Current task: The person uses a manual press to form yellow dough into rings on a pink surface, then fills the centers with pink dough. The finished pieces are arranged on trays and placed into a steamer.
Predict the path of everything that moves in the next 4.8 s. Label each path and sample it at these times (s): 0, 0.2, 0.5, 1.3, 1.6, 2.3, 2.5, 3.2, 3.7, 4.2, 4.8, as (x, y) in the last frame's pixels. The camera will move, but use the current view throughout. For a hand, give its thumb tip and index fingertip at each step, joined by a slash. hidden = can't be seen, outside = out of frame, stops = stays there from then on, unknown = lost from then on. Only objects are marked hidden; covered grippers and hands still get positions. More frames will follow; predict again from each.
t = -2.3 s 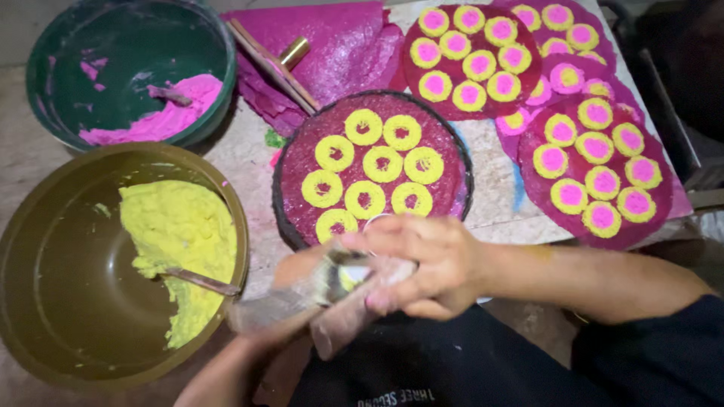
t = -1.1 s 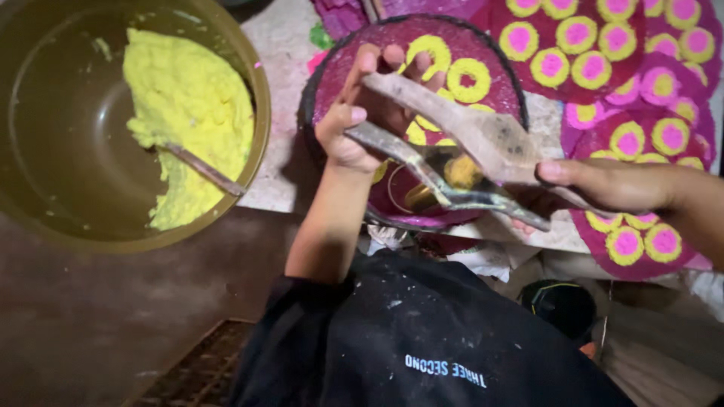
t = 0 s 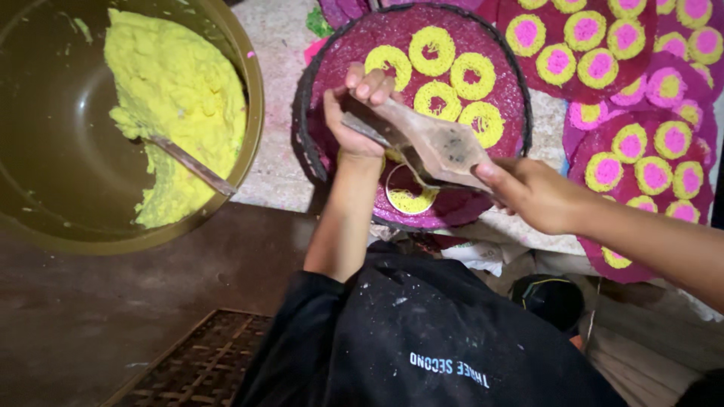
wooden dough press with brass nozzle (yellow dough): (436, 153) (417, 158) (438, 175) (588, 197) (609, 200) (585, 187) (585, 182) outside outside stops
white plastic ring mold: (412, 189) (412, 189) (412, 189) (419, 190) (415, 187) (405, 190) (407, 188) (282, 150) (279, 107) (342, 13) outside
left hand: (330, 94)/(350, 90) (311, 94)/(329, 94) (336, 112)/(351, 108) (441, 192)/(438, 186) (422, 179)/(419, 174) (413, 219)/(395, 157) (415, 223)/(394, 155) (308, 182)/(230, 129) (298, 151)/(219, 52) (343, 40)/outside (412, 101)/(411, 15)
right hand: (483, 168)/(488, 191) (459, 172)/(467, 199) (484, 179)/(499, 219) (660, 254)/(553, 226) (668, 263)/(570, 223) (639, 247)/(544, 216) (639, 245)/(545, 214) outside outside outside (524, 92)/(511, 86)

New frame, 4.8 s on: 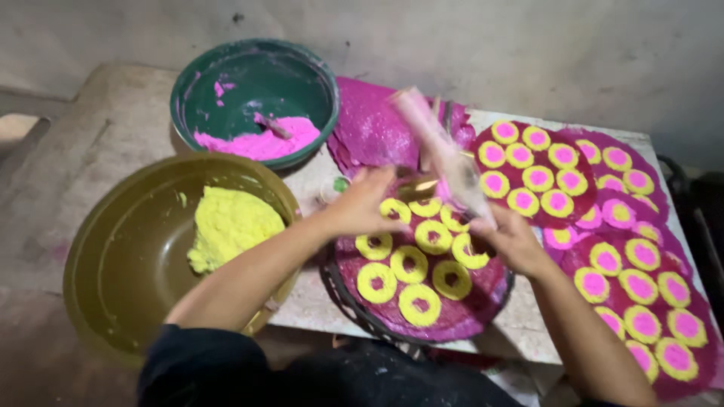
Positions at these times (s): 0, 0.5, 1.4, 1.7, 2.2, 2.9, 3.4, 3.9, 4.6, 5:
wooden dough press with brass nozzle (pink dough): (452, 172) outside (117, 122) (137, 82) (160, 61) (166, 56) (131, 84) (177, 63) (112, 85) (199, 208)
wooden spatula for pink dough: (273, 125) (273, 125) (273, 125) (272, 102) (291, 107) (264, 114) (261, 76) (256, 117) (260, 97) (240, 208)
left hand: (398, 232)/(394, 182) outside (178, 168)/(191, 156) (189, 119)/(196, 117) (207, 95)/(210, 96) (210, 92)/(208, 89) (176, 116)/(161, 103) (221, 98)/(223, 97) (177, 119)/(183, 117) (249, 208)/(248, 190)
right hand: (470, 222)/(464, 219) outside/(468, 381) (244, 81)/(242, 70) (286, 105)/(288, 104) (299, 93)/(302, 97) (273, 135)/(271, 128) (297, 78)/(295, 78) (268, 127)/(272, 126) (285, 96)/(279, 102) (261, 211)/(255, 204)

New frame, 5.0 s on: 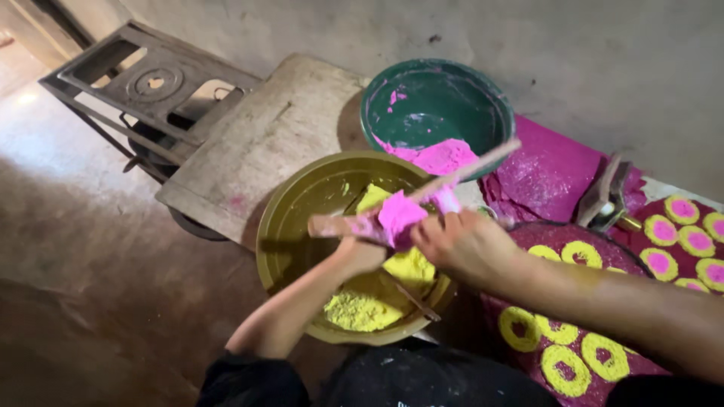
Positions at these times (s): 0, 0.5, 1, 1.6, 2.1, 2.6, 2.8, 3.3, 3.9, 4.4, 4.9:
wooden dough press with brass nozzle (pink dough): (390, 215) (398, 240) (376, 249) (360, 226) (346, 195) (350, 182) (344, 169) (301, 120) (528, 287) (514, 347) (602, 364)
wooden spatula for pink dough: (416, 224) (424, 248) (395, 259) (378, 229) (380, 235) (392, 227) (377, 237) (465, 130) (483, 161) stops
left hand: (408, 223)/(409, 205) (411, 248)/(412, 220) (383, 258)/(384, 227) (369, 230)/(372, 206) (350, 204)/(338, 182) (349, 178)/(335, 157) (350, 194)/(350, 178) (321, 161)/(320, 156) (475, 318)/(485, 298) (525, 376)/(531, 361) (517, 259)/(580, 252)
right hand: (438, 234)/(431, 225) (440, 270)/(439, 259) (411, 275)/(410, 264) (392, 244)/(390, 232) (394, 263)/(384, 231) (402, 249)/(397, 224) (403, 258)/(394, 234) (483, 155)/(480, 134) (635, 282)/(630, 199) (547, 388)/(563, 339) outside

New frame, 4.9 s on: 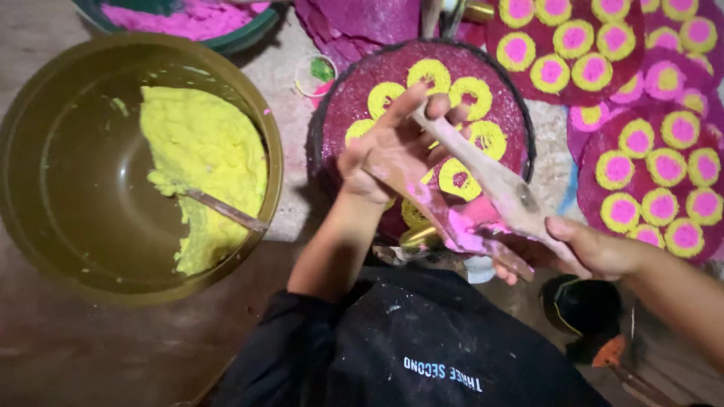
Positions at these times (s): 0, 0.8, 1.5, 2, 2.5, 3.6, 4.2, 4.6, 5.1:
wooden dough press with brass nozzle (pink dough): (481, 209) (467, 190) (411, 179) (426, 171) (461, 139) (382, 110) (436, 135) (430, 135) (494, 140)
left hand: (352, 142)/(421, 95) (374, 115)/(394, 116) (305, 104)/(324, 109) (306, 100)/(352, 92) (371, 196)/(370, 155) (285, 45)/(310, 43) (355, 72)/(370, 76) (353, 66)/(372, 71) (422, 73)/(434, 75)
right hand: (552, 221)/(494, 247) (511, 213)/(499, 253) (452, 198)/(452, 225) (466, 188)/(448, 215) (513, 171)/(458, 179) (416, 118)/(420, 147) (469, 151)/(472, 181) (463, 148)/(465, 172) (530, 155)/(530, 196)

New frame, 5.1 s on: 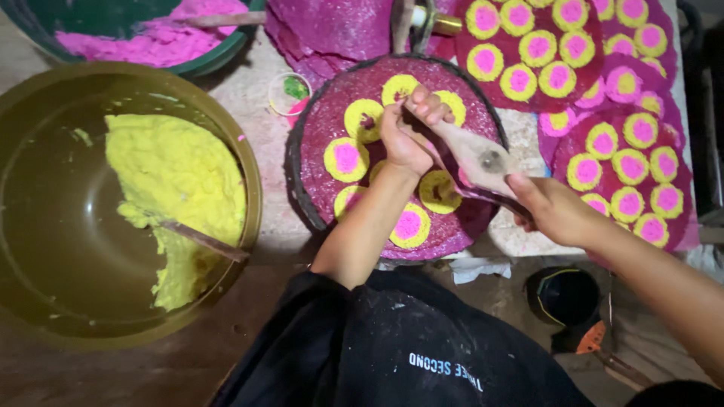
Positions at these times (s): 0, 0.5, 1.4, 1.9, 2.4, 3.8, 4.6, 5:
wooden dough press with brass nozzle (pink dough): (477, 163) (474, 167) (577, 153) (555, 159) (433, 183) (436, 140) (479, 171) (480, 166)
left hand: (403, 97)/(416, 99) (405, 92)/(424, 103) (300, 188)/(277, 169) (314, 204)/(290, 180) (329, 99)/(380, 89) (362, 67)/(377, 88) (405, 101)/(416, 117) (408, 94)/(420, 113)
right hand: (512, 176)/(514, 215) (504, 183)/(503, 211) (601, 215)/(522, 201) (583, 219)/(511, 201) (478, 185)/(470, 227) (469, 150)/(466, 162) (513, 184)/(514, 204) (508, 180)/(506, 195)

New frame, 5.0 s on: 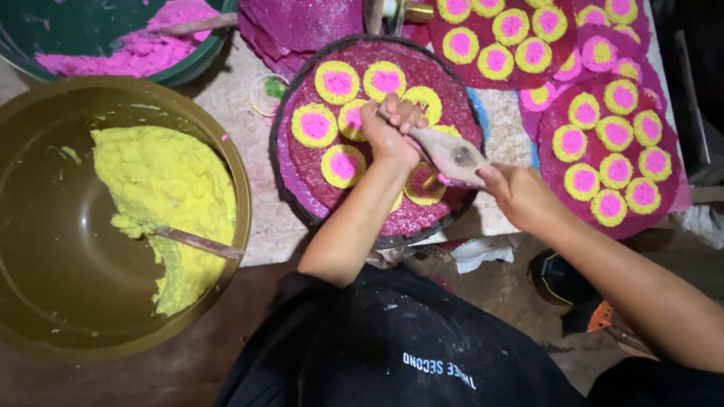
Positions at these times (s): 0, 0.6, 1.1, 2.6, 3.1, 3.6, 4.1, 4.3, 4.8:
wooden dough press with brass nozzle (pink dough): (452, 156) (482, 143) (428, 135) (425, 191) (354, 201) (283, 223) (262, 224) (264, 222) (277, 216)
left hand: (374, 92)/(388, 110) (420, 176)/(417, 138) (374, 57)/(379, 83) (428, 278)/(437, 246) (369, 318)/(371, 311) (291, 334)/(286, 341) (273, 335)/(261, 337) (283, 340)/(249, 343) (293, 318)/(259, 319)
right hand: (480, 166)/(483, 181) (513, 163)/(504, 188) (457, 152)/(458, 162) (425, 206)/(420, 254) (386, 211)/(407, 263) (334, 216)/(344, 274) (323, 215)/(329, 278) (332, 209)/(330, 276) (341, 209)/(337, 278)

